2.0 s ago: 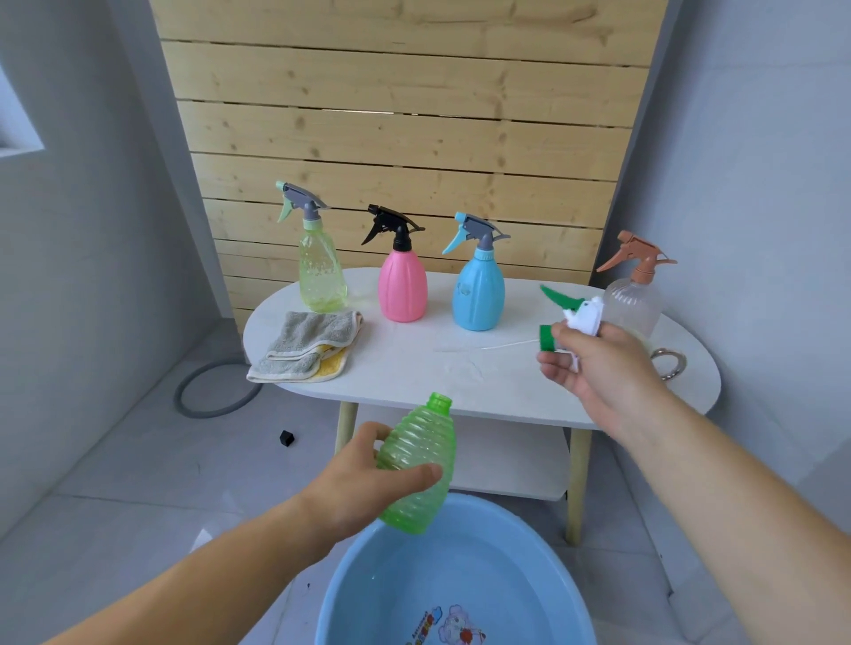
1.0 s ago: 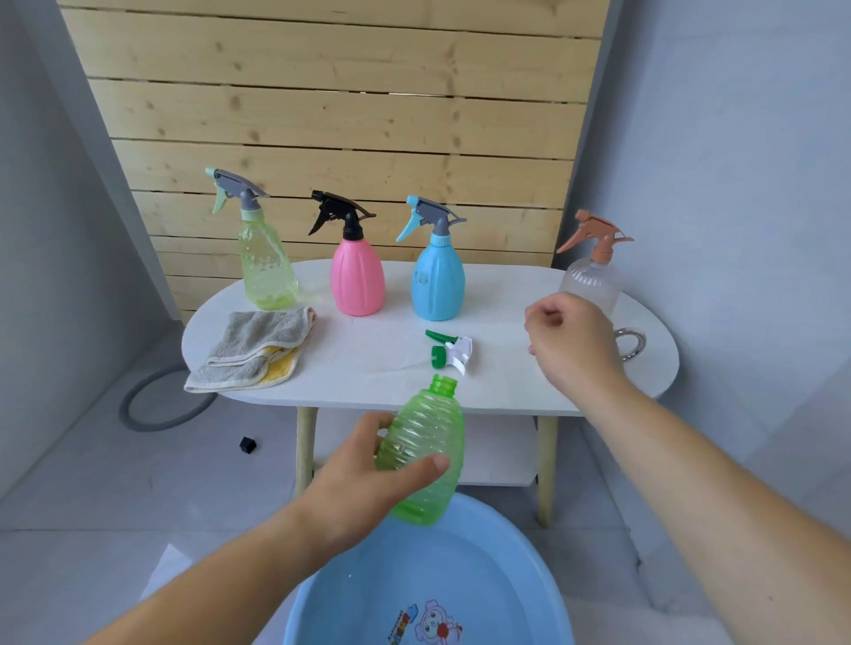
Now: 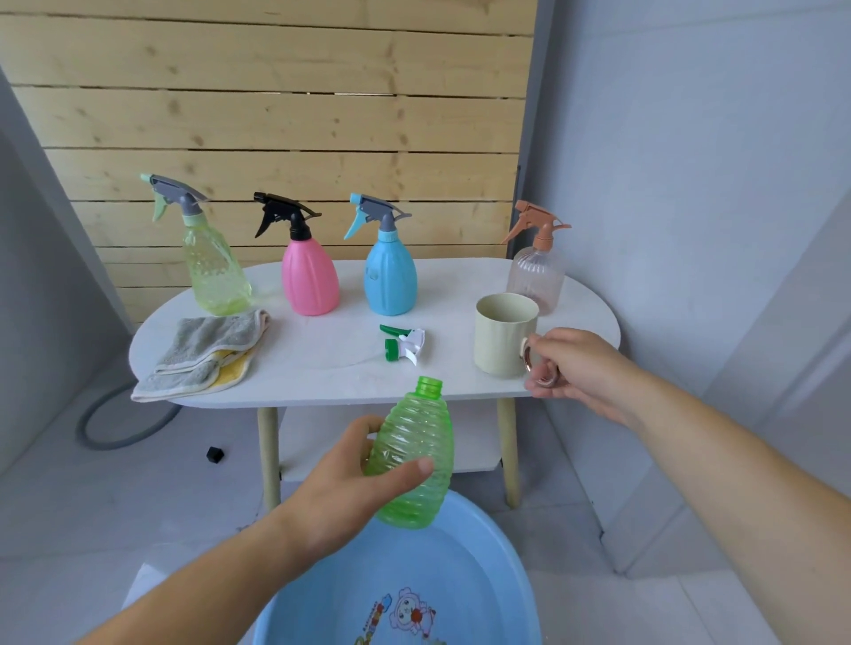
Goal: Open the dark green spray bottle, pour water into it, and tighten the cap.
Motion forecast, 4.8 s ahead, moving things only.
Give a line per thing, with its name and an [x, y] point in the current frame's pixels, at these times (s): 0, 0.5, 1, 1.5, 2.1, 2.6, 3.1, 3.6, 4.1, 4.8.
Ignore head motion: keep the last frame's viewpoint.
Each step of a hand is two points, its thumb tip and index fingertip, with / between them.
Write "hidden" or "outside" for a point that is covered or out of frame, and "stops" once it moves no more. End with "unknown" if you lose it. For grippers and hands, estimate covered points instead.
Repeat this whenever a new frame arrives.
green ribbed plastic bottle: [414, 453] [349, 523] [340, 607] [334, 611] [330, 619] [326, 618] [307, 584] [309, 524] [325, 522] [337, 522]
cream mug with metal ring handle: [507, 335] [393, 528] [407, 580] [407, 558] [400, 553] [394, 562] [363, 564] [204, 630] hidden hidden
left hand: [430, 467]/[409, 432] [369, 534]/[345, 506] [358, 622]/[326, 587] [355, 623]/[328, 596] [346, 626]/[324, 601] [345, 625]/[321, 600] [321, 606]/[305, 561] [325, 572]/[311, 480] [351, 575]/[323, 480] [363, 571]/[332, 479]
right hand: [530, 339]/[540, 362] [472, 463]/[475, 497] [438, 572]/[462, 593] [435, 592]/[457, 607] [426, 594]/[442, 604] [424, 602]/[438, 610] [422, 548]/[421, 571] [451, 423]/[448, 459] [455, 414]/[445, 457] [445, 435]/[430, 451]

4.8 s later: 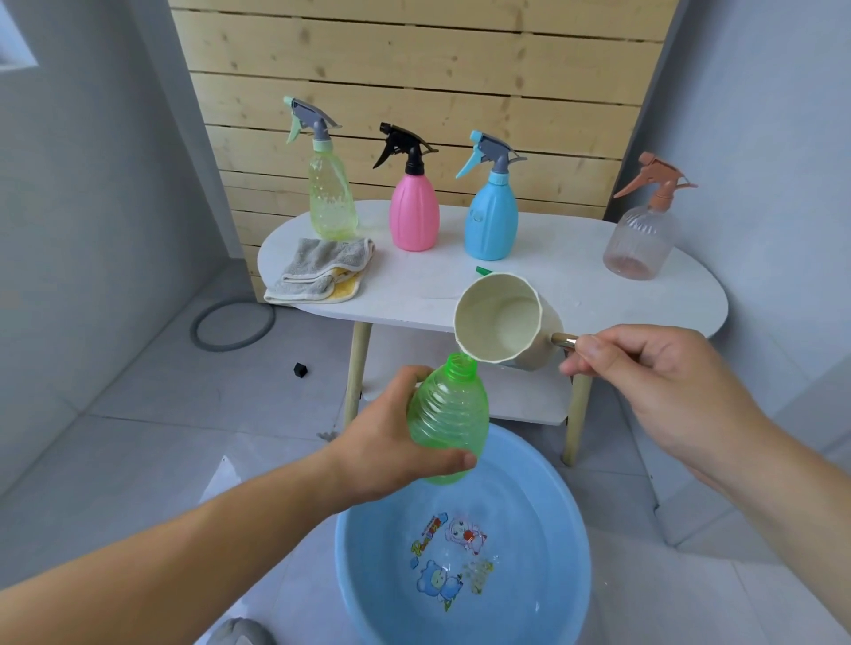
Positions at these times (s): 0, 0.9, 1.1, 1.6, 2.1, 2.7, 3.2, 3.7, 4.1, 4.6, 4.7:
cream mug with metal ring handle: [507, 322] [513, 316] [516, 315] [518, 313] [518, 314] [522, 309] [523, 307] [521, 303] [517, 298] [496, 305] [492, 314]
left hand: [471, 458]/[446, 382] [473, 463]/[447, 389] [473, 462]/[447, 389] [475, 465]/[447, 392] [473, 466]/[447, 396] stops
right hand: [589, 340]/[559, 360] [586, 338]/[569, 361] [587, 338]/[570, 359] [588, 338]/[571, 354] [587, 341]/[572, 356] [586, 338]/[575, 354] [587, 343]/[575, 357] [586, 345]/[580, 360] [583, 347]/[580, 358] [562, 363]/[566, 370] [553, 365]/[556, 376]

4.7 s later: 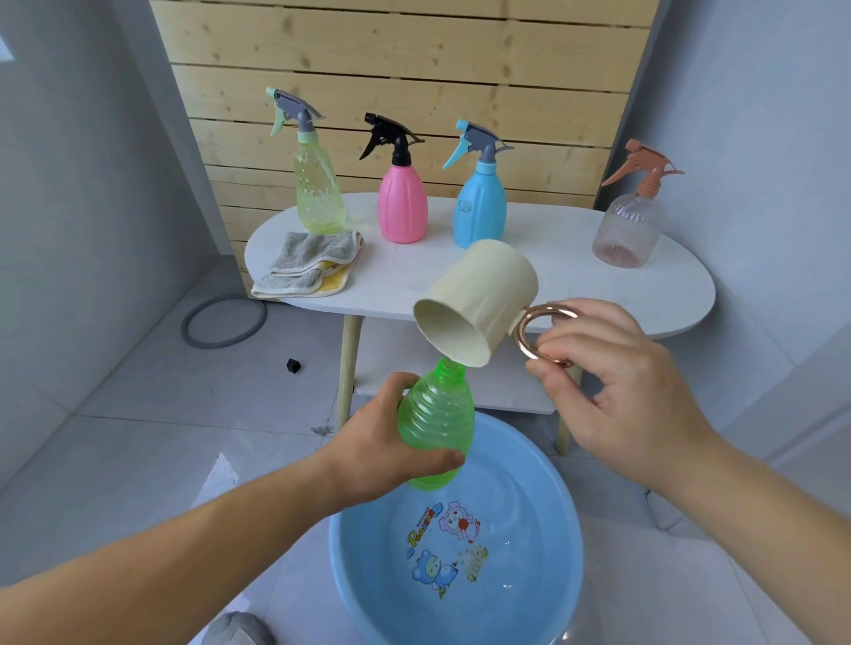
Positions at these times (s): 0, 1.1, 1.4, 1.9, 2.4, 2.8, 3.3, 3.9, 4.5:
green ribbed plastic bottle: [437, 420] [423, 480] [422, 476] [415, 472] [407, 435] [412, 410] [428, 401] [438, 401] [437, 403]
cream mug with metal ring handle: [476, 302] [467, 470] [459, 471] [459, 484] [451, 428] [474, 353] [481, 306] [488, 307] [492, 305]
left hand: [457, 457]/[431, 390] [442, 519]/[427, 461] [440, 517]/[426, 460] [432, 512]/[419, 456] [433, 476]/[414, 413] [440, 451]/[418, 385] [457, 442]/[432, 375] [465, 438]/[440, 373] [467, 440]/[441, 372]
right hand: [537, 352]/[541, 363] [485, 499]/[502, 512] [478, 500]/[486, 516] [477, 510]/[491, 528] [489, 427]/[489, 446] [542, 354]/[534, 387] [556, 315]/[543, 347] [568, 324]/[545, 350] [563, 323]/[550, 343]

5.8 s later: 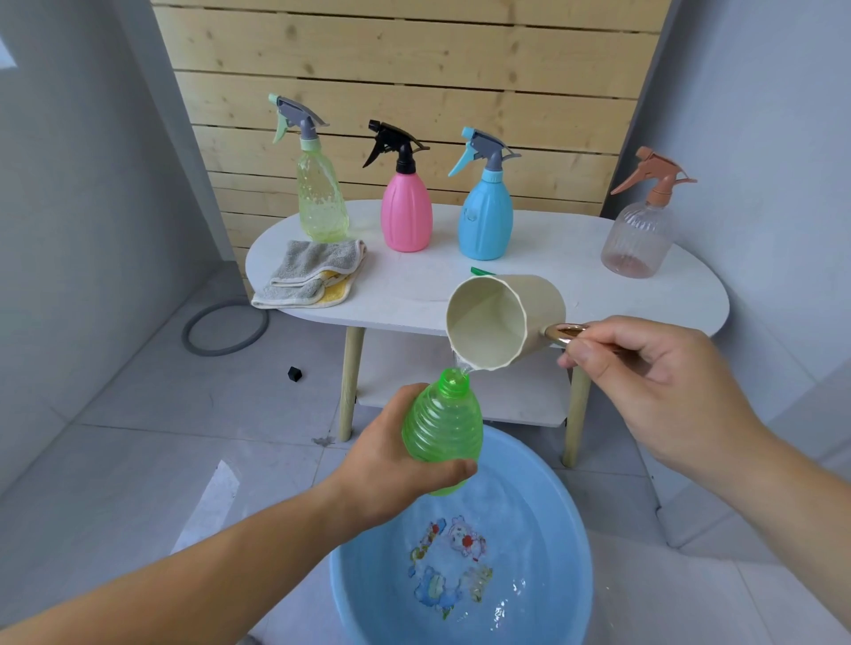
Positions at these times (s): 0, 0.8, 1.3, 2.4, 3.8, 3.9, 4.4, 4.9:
green ribbed plastic bottle: [443, 428] [442, 431] [442, 431] [441, 434] [433, 466] [433, 465] [424, 453] [420, 428]
cream mug with metal ring handle: [505, 322] [504, 316] [501, 316] [483, 320] [481, 497] [481, 496] [466, 464] [491, 336]
left hand: [470, 467]/[445, 397] [469, 469]/[445, 401] [470, 469]/[444, 398] [468, 473]/[443, 401] [454, 507]/[438, 442] [455, 506]/[438, 439] [448, 494]/[431, 430] [451, 469]/[425, 396]
right hand: [576, 343]/[561, 362] [577, 346]/[559, 360] [569, 350]/[559, 363] [550, 374]/[553, 384] [487, 490]/[503, 516] [485, 487]/[505, 508] [481, 452]/[481, 471] [549, 343]/[543, 371]

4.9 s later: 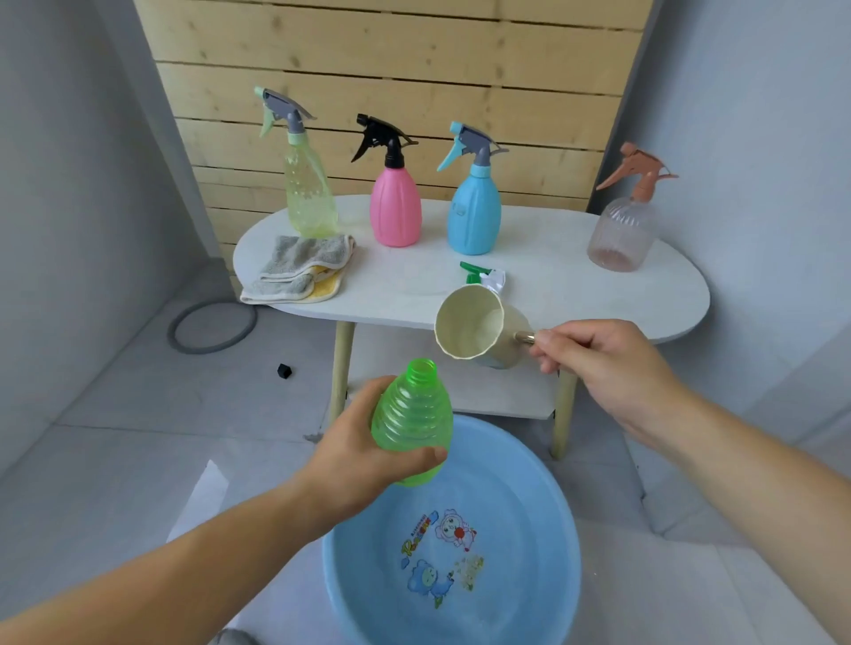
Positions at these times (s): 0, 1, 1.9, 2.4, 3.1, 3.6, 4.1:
green ribbed plastic bottle: [412, 419] [430, 417] [431, 421] [431, 421] [438, 391] [519, 349] [534, 350]
cream mug with metal ring handle: [481, 327] [476, 305] [479, 300] [476, 295] [526, 288] [632, 274] [629, 274]
left hand: [443, 458]/[417, 388] [460, 456]/[434, 386] [460, 460]/[434, 389] [460, 461]/[434, 390] [470, 429]/[444, 362] [548, 384]/[523, 326] [564, 383]/[538, 329]
right hand: [538, 334]/[532, 361] [547, 344]/[540, 355] [545, 348]/[539, 356] [545, 353]/[542, 359] [597, 281]/[580, 303] [677, 262]/[675, 271] [669, 257]/[669, 261]

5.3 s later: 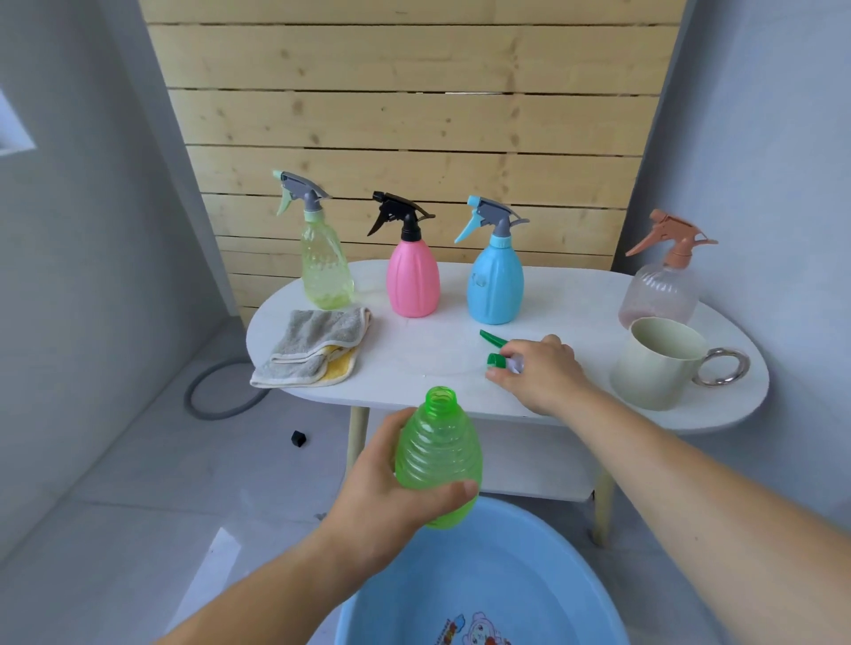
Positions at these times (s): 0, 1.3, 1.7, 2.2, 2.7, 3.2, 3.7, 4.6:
green ribbed plastic bottle: [439, 455] [449, 459] [454, 467] [465, 479] [462, 473] [465, 472] [461, 470] [582, 291]
white and green spray head: [507, 356] [473, 318] [450, 360] [460, 369] [459, 369] [463, 369] [463, 367] [594, 219]
left hand: [473, 499]/[440, 424] [492, 500]/[451, 420] [492, 503]/[462, 427] [506, 510]/[474, 433] [504, 503]/[472, 427] [502, 503]/[475, 431] [505, 502]/[473, 431] [599, 311]/[569, 275]
right hand: [487, 366]/[500, 350] [478, 377]/[453, 336] [473, 398]/[443, 297] [452, 411]/[446, 340] [458, 409]/[438, 338] [462, 409]/[451, 362] [477, 415]/[462, 380] [589, 250]/[595, 215]

